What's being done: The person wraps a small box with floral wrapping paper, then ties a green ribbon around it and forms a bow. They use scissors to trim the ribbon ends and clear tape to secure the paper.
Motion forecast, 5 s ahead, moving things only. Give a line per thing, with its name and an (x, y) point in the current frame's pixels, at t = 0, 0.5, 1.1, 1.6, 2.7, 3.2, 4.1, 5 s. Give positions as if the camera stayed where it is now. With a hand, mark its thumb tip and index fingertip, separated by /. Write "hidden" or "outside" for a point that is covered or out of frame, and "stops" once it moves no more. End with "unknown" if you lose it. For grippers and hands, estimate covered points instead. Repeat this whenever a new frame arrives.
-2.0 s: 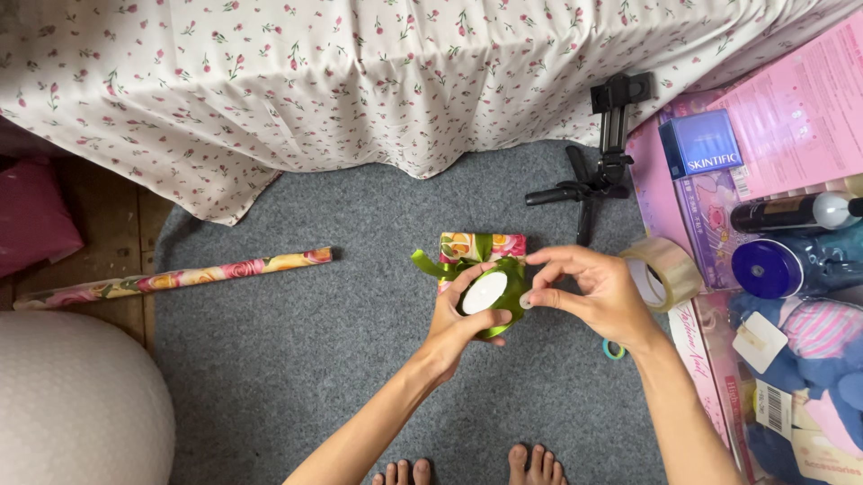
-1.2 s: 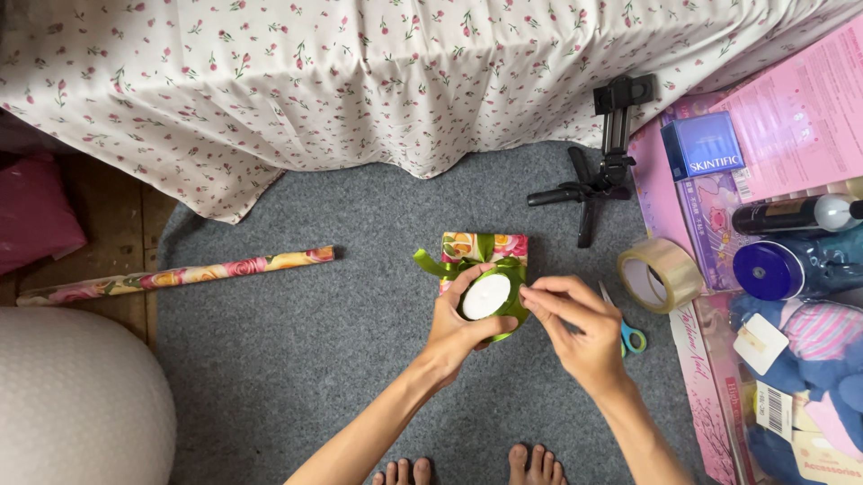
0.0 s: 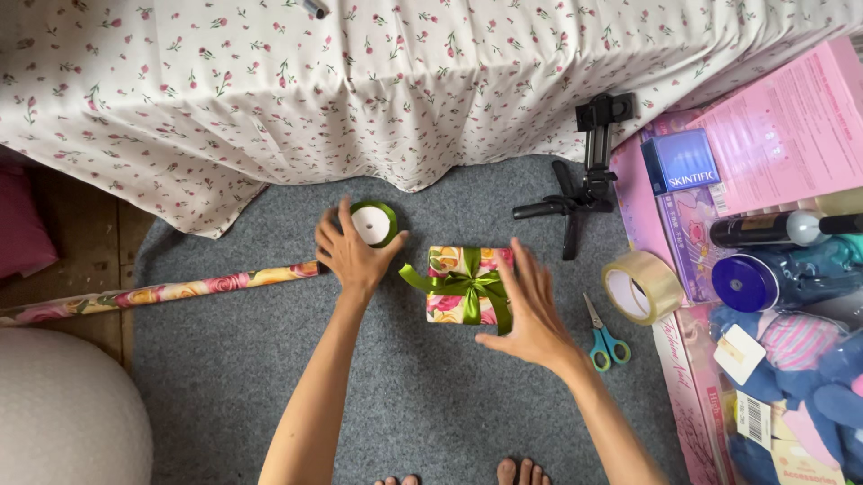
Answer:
floral wrapping paper roll: (162, 292) (207, 294) (408, 316) (410, 443) stops
floral gift box with green bow: (469, 284) (460, 282) (482, 283) (463, 284) (500, 261) (531, 323) (553, 281) (532, 271)
left hand: (401, 238)/(342, 197) (279, 286)/(282, 275) (425, 246)/(395, 218) (432, 303)/(421, 279) (468, 282)/(456, 250) (471, 295)/(437, 203) (498, 287)/(501, 275) (498, 256)/(463, 196)
right hand: (478, 338)/(502, 249) (481, 332)/(471, 247) (499, 332)/(497, 254) (499, 286)/(511, 252) (524, 278)/(537, 256) (536, 289)/(591, 227) (559, 233)/(571, 183) (556, 237)/(579, 179)

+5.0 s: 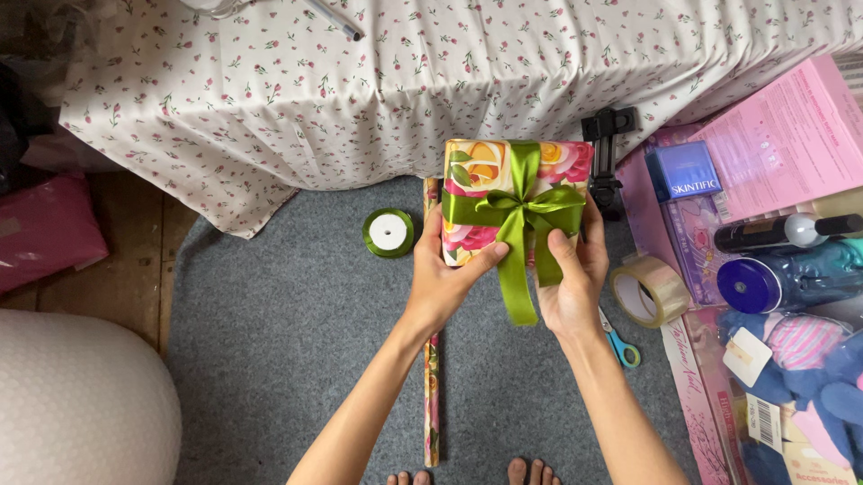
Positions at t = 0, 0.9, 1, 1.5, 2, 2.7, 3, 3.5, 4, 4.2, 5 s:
floral gift box with green bow: (516, 206) (475, 213) (486, 220) (513, 213) (524, 230) (504, 230) (510, 231) (498, 234) (508, 233) (538, 255) (510, 272)
left hand: (505, 247)/(475, 198) (495, 257)/(407, 234) (505, 260)/(436, 250) (538, 295)/(532, 272) (495, 274)/(480, 228) (497, 285)/(465, 233) (506, 292)/(464, 227) (486, 284)/(469, 238) (500, 289)/(469, 238) (506, 314)/(491, 269) (487, 332)/(450, 284)
right hand: (555, 233)/(576, 186) (495, 271)/(536, 221) (472, 280)/(513, 229) (554, 258)/(520, 236) (578, 257)/(546, 214) (508, 236)/(553, 194) (521, 233)/(558, 202) (553, 236)/(542, 212) (519, 272)/(589, 221) (615, 245)/(564, 221) (555, 270)/(556, 194)

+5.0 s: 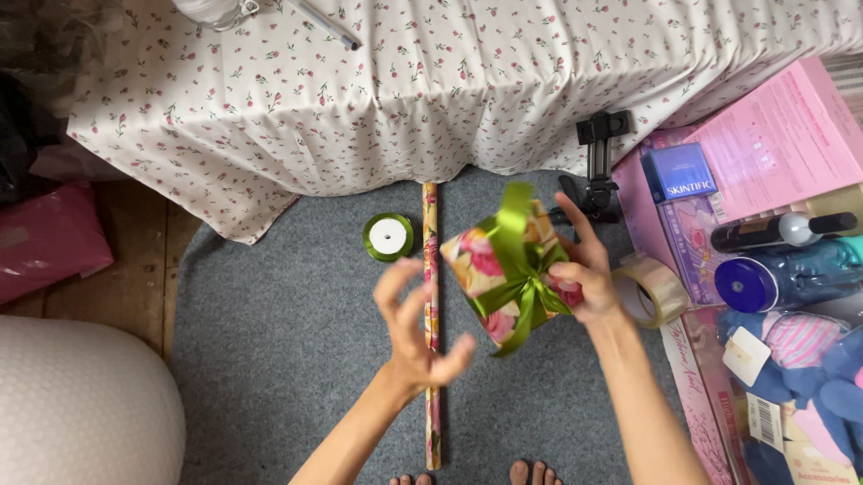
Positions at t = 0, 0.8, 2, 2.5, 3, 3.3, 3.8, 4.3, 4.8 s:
floral gift box with green bow: (510, 273) (508, 237) (486, 223) (486, 231) (472, 240) (479, 255) (485, 272) (477, 273) (474, 267)
teal-handled scissors: (609, 342) (609, 342) (609, 342) (597, 308) (558, 241) (568, 260) (558, 320) (519, 285) (519, 285)
left hand: (485, 332)/(448, 285) (495, 267)/(483, 231) (461, 264)/(454, 216) (464, 271)/(456, 224) (448, 281)/(440, 227) (458, 295)/(448, 244) (475, 297)/(465, 269) (475, 293)/(424, 265) (572, 354)/(578, 294)
right hand: (554, 271)/(556, 196) (564, 196)/(558, 111) (582, 262)/(574, 248) (598, 310)/(606, 300) (568, 243)/(567, 216) (569, 266)/(572, 246) (561, 314)/(565, 304) (615, 308)/(658, 284) (574, 319)/(581, 310)

